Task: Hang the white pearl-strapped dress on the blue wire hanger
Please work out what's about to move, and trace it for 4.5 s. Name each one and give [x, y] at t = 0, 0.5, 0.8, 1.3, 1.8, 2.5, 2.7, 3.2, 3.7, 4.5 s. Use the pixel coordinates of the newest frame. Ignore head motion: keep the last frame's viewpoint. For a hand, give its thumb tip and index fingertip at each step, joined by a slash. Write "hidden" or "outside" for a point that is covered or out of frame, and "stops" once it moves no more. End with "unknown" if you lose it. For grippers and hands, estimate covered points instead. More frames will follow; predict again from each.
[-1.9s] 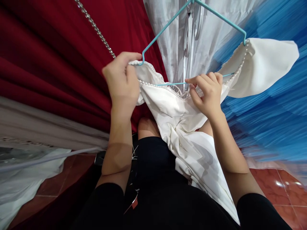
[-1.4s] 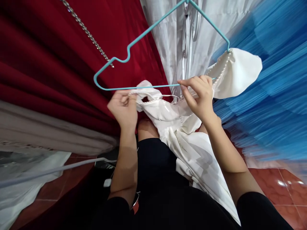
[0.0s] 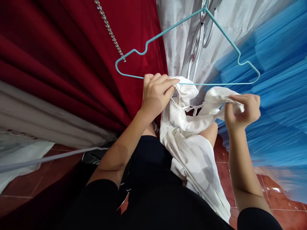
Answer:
white pearl-strapped dress: [187, 134] [183, 136] [178, 137] [176, 137] [178, 138] [182, 137] [182, 137] [187, 134] [183, 134] [183, 131]
blue wire hanger: [189, 84] [195, 83] [193, 86] [194, 87] [193, 87] [196, 86] [195, 87] [197, 87] [195, 86] [188, 84]
left hand: [172, 85]/[179, 82] [162, 96]/[168, 91] [116, 91]/[117, 80] [108, 44]/[123, 31] [96, 64]/[114, 44] [174, 71]/[184, 68] [183, 88]/[193, 87] [178, 88]/[190, 87] [178, 88]/[189, 84] [137, 61]/[146, 50]
right hand: [233, 99]/[233, 94] [206, 85]/[201, 86] [206, 85]/[204, 88] [207, 89]/[203, 89] [206, 88]/[202, 89] [206, 89]/[200, 87] [203, 93]/[199, 87] [282, 77]/[302, 68] [252, 43]/[269, 21] [196, 87]/[190, 85]

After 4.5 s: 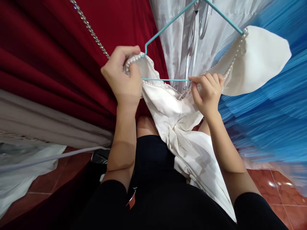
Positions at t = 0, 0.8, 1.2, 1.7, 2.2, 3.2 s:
white pearl-strapped dress: [183, 129] [186, 133] [187, 134] [187, 131] [186, 132] [184, 136]
left hand: [131, 60]/[138, 47] [168, 82]/[175, 78] [170, 83]/[177, 84] [165, 82]/[173, 83] [161, 82]/[170, 82] [150, 92]/[149, 81]
right hand: [194, 83]/[189, 80] [193, 86]/[187, 79] [224, 63]/[245, 20] [275, 67]/[280, 57] [245, 75]/[249, 58] [200, 80]/[196, 82]

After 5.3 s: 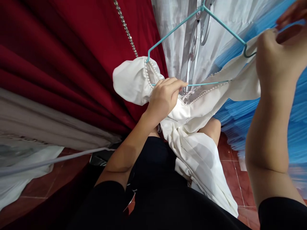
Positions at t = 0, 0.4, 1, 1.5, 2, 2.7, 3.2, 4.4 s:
white pearl-strapped dress: [186, 131] [185, 135] [185, 130] [184, 134] [187, 136] [189, 135] [189, 138] [186, 137]
blue wire hanger: [194, 85] [191, 84] [186, 85] [183, 84] [191, 83] [194, 82] stops
left hand: [176, 88]/[188, 89] [176, 87]/[186, 87] [137, 66]/[140, 46] [156, 99]/[161, 98] [169, 87]/[175, 85] [166, 86]/[173, 84] [172, 95]/[180, 90] [185, 89]/[190, 86]
right hand: [274, 36]/[276, 15] [197, 84]/[193, 81] [191, 87]/[188, 85] [187, 84]/[185, 85] [216, 82]/[222, 64] [261, 88]/[263, 82] [206, 93]/[200, 83] [209, 92]/[200, 86]

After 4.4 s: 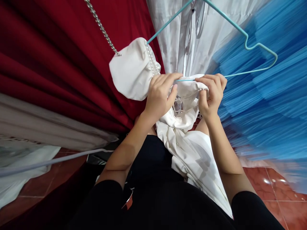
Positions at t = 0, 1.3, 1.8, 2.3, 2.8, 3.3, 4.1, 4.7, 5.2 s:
white pearl-strapped dress: [181, 135] [182, 130] [183, 130] [182, 131] [180, 132] [178, 129] [181, 134] [184, 133] [183, 132]
blue wire hanger: [189, 80] [190, 81] [189, 80] [190, 81] [183, 84] [177, 79] [177, 80] [186, 80] [187, 78]
left hand: [179, 86]/[185, 82] [166, 85]/[179, 86] [165, 82]/[178, 83] [169, 85]/[182, 85] [171, 87]/[182, 85] [113, 49]/[104, 37] [159, 92]/[161, 91] [165, 83]/[171, 81] [164, 82]/[171, 79]
right hand: [204, 89]/[195, 82] [276, 35]/[287, 25] unknown

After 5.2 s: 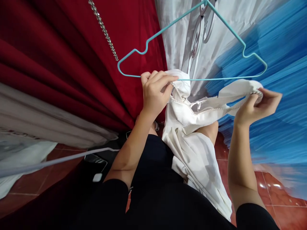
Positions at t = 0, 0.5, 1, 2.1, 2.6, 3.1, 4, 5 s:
white pearl-strapped dress: [186, 133] [185, 137] [177, 137] [183, 132] [183, 131] [184, 132] [180, 130] [187, 134]
blue wire hanger: [193, 80] [196, 81] [194, 83] [196, 83] [196, 82] [199, 83] [186, 82] [195, 83]
left hand: [170, 83]/[177, 80] [169, 87]/[174, 83] [104, 45]/[94, 51] [177, 84]/[188, 85] [176, 83]/[186, 84] [180, 85]/[191, 86] [106, 52]/[112, 43] [176, 86]/[183, 86]
right hand: [258, 94]/[257, 90] [206, 86]/[204, 87] [207, 89]/[204, 89] [281, 83]/[292, 78] [267, 60]/[267, 48] unknown

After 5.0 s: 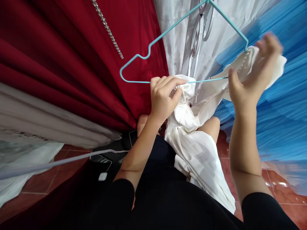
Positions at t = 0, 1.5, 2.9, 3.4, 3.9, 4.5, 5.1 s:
white pearl-strapped dress: [189, 133] [182, 133] [184, 132] [189, 130] [186, 129] [182, 131] [181, 128]
blue wire hanger: [196, 82] [196, 84] [198, 80] [199, 83] [197, 82] [196, 82] [188, 79]
left hand: [176, 86]/[183, 86] [107, 67]/[97, 52] [177, 83]/[191, 84] [177, 85]/[191, 87] [174, 84]/[188, 86] [176, 84]/[189, 84] [139, 130]/[132, 124]

